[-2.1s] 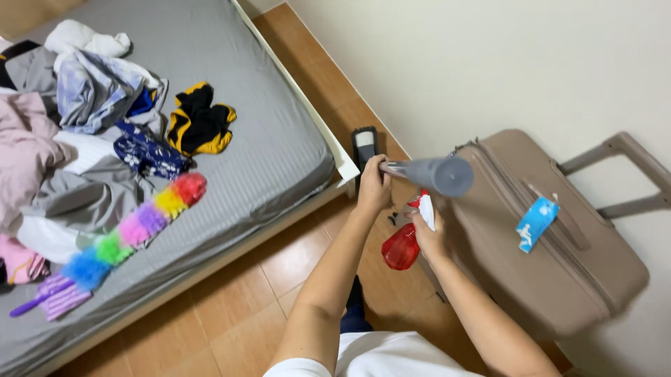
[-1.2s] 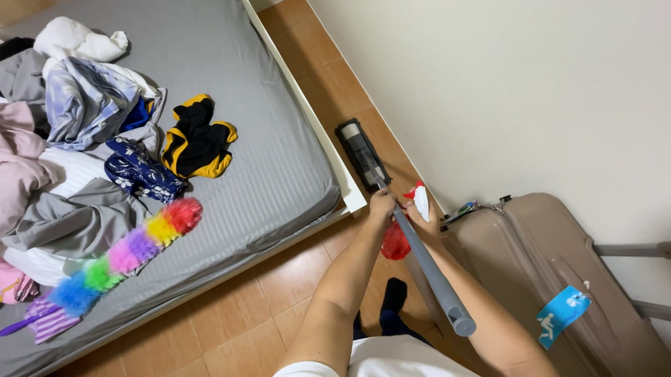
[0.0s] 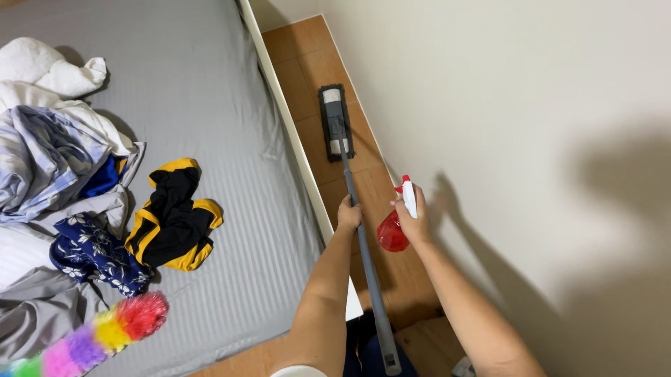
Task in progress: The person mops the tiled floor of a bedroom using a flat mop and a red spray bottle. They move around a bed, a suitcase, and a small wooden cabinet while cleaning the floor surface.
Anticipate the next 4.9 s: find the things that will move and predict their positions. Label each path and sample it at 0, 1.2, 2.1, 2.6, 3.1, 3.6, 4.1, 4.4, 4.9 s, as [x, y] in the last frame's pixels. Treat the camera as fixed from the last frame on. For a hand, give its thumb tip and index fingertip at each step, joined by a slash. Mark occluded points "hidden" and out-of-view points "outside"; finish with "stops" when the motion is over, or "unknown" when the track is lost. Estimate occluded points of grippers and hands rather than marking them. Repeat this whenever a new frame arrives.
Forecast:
gray flat mop: [337, 126] [320, 88] [317, 66] [319, 66] [323, 62] [320, 55] stops
red spray bottle: [396, 224] [361, 127] [350, 88] [352, 88] [348, 88] [337, 91] [337, 80] [341, 62] [341, 69]
left hand: [359, 206]/[349, 194] [331, 153]/[323, 142] [325, 132]/[316, 127] [332, 130]/[325, 127] [333, 122]/[326, 121] [334, 121]/[327, 120] [334, 118]/[328, 118] stops
right hand: [400, 199]/[402, 184] [354, 111]/[355, 98] [346, 63]/[345, 64] [348, 62]/[348, 65] [336, 69]/[336, 68] [319, 69]/[324, 71] [327, 54]/[331, 59] [332, 38]/[337, 41] [331, 44]/[332, 49]

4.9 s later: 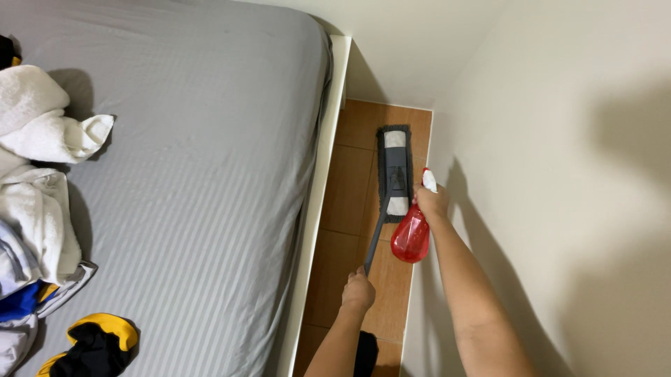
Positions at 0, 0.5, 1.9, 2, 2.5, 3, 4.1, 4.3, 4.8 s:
gray flat mop: [395, 176] [365, 172] [368, 149] [381, 153] [402, 160] [352, 187] [333, 281] [317, 290] [363, 316]
red spray bottle: [413, 227] [402, 257] [410, 234] [415, 232] [425, 236] [388, 268] outside outside outside
left hand: [365, 283]/[360, 267] [347, 277]/[339, 259] [347, 234]/[343, 221] [360, 241]/[355, 229] [373, 240]/[370, 230] [327, 270]/[325, 256] [302, 376]/[302, 360] outside/[289, 361] outside
right hand: [417, 186]/[416, 190] [397, 227]/[403, 219] [411, 216]/[419, 200] [416, 215]/[426, 198] [426, 220]/[436, 201] [391, 250]/[401, 233] outside/[371, 356] outside/[376, 376] outside

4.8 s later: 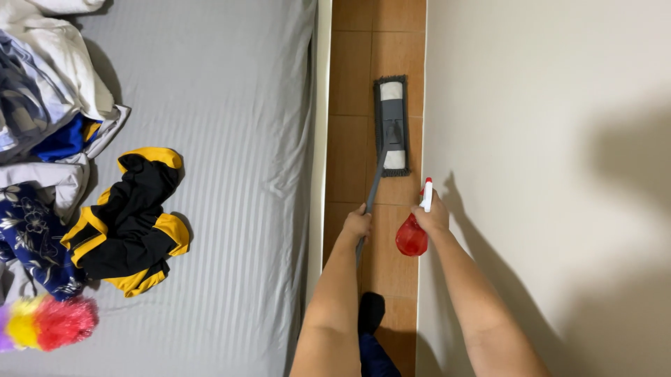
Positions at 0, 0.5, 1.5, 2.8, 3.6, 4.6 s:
gray flat mop: [392, 128] [358, 117] [377, 128] [377, 152] [342, 179] [364, 205]
red spray bottle: [413, 229] [407, 228] [404, 218] [400, 247] [364, 298] [360, 302]
left hand: [370, 214]/[366, 204] [343, 207]/[339, 196] [364, 220]/[358, 207] [349, 245]/[346, 229] [297, 243]/[299, 239] [342, 239]/[345, 228]
right hand: [414, 207]/[425, 191] [411, 199]/[417, 193] [394, 187]/[394, 182] [401, 219]/[411, 210] [362, 276]/[375, 254] [363, 277]/[376, 260]

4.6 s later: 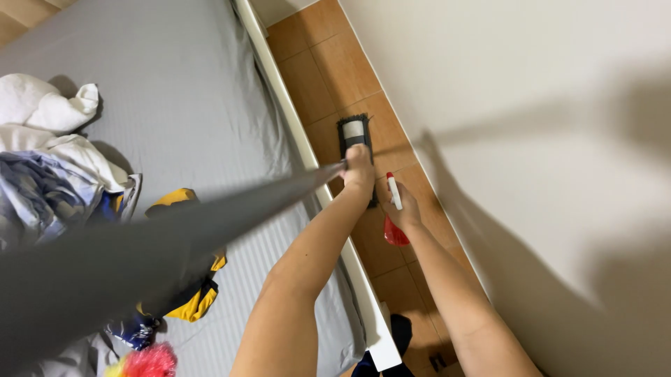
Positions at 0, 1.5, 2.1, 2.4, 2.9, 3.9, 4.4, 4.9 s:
gray flat mop: [356, 141] [372, 177] [416, 189] [412, 249] [400, 266] [457, 295] [501, 369] outside
red spray bottle: [395, 223] [426, 242] [446, 270] [438, 297] [447, 319] outside outside outside
left hand: [353, 178]/[352, 169] [332, 150]/[337, 157] [397, 165]/[395, 173] [404, 194]/[402, 204] [439, 216]/[437, 226] [488, 283]/[482, 286] [462, 312]/[461, 319] [479, 361]/[467, 358]
right hand: [387, 201]/[390, 183] [418, 221]/[425, 203] [440, 245]/[448, 228] [436, 273]/[449, 252] [445, 288]/[456, 276] [476, 345]/[484, 343] [461, 367]/[478, 360] outside

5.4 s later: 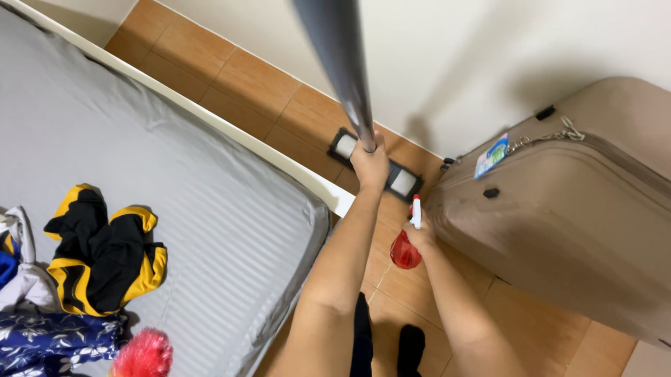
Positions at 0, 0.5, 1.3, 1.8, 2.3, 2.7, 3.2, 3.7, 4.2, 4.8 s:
gray flat mop: [374, 165] [401, 164] [398, 196] [392, 227] [395, 280] [381, 336] [375, 374] outside outside outside
red spray bottle: [407, 243] [417, 256] [420, 276] [414, 289] [399, 320] [396, 351] outside outside outside outside
left hand: [379, 131]/[378, 142] [401, 138]/[395, 147] [394, 167]/[388, 161] [393, 181]/[382, 181] [404, 243]/[396, 235] [396, 291]/[386, 280] [368, 323]/[360, 319] [473, 354]/[457, 351] [459, 370]/[461, 369] outside
right hand: [405, 223]/[411, 208] [414, 237]/[422, 223] [414, 257]/[419, 238] [410, 269]/[414, 255] [395, 299]/[401, 281] [392, 330]/[401, 310] [411, 373]/[420, 353] outside outside outside

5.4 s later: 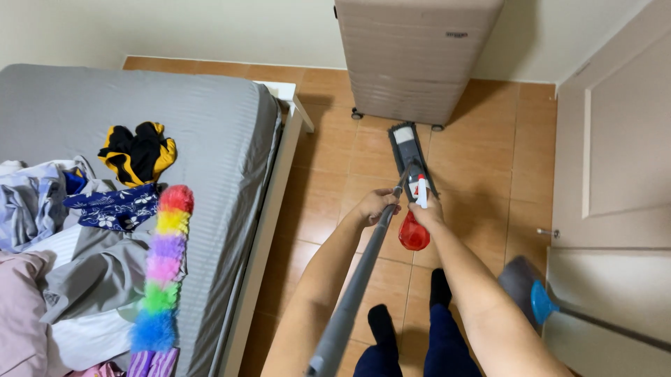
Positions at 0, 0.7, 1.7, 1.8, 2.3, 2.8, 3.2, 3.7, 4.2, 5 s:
gray flat mop: [412, 165] [406, 173] [386, 168] [377, 170] [346, 168] [363, 137] [375, 130] [379, 143] [371, 111] [377, 136]
red spray bottle: [414, 224] [415, 277] [382, 262] [378, 261] [370, 252] [405, 230] [420, 220] [408, 223] [416, 189] [418, 210]
left hand: [398, 197]/[401, 194] [390, 253]/[390, 253] [339, 244]/[345, 237] [325, 247]/[333, 239] [308, 227]/[310, 224] [345, 192]/[342, 198] [362, 184]/[356, 183] [355, 205]/[354, 204] [365, 161]/[362, 166] [354, 203]/[354, 204]
right hand: [410, 204]/[417, 190] [411, 257]/[418, 244] [379, 248]/[384, 235] [376, 247]/[380, 235] [369, 236]/[375, 224] [405, 216]/[408, 203] [421, 206]/[425, 194] [409, 208]/[414, 199] [419, 176]/[423, 162] [418, 194]/[421, 182]

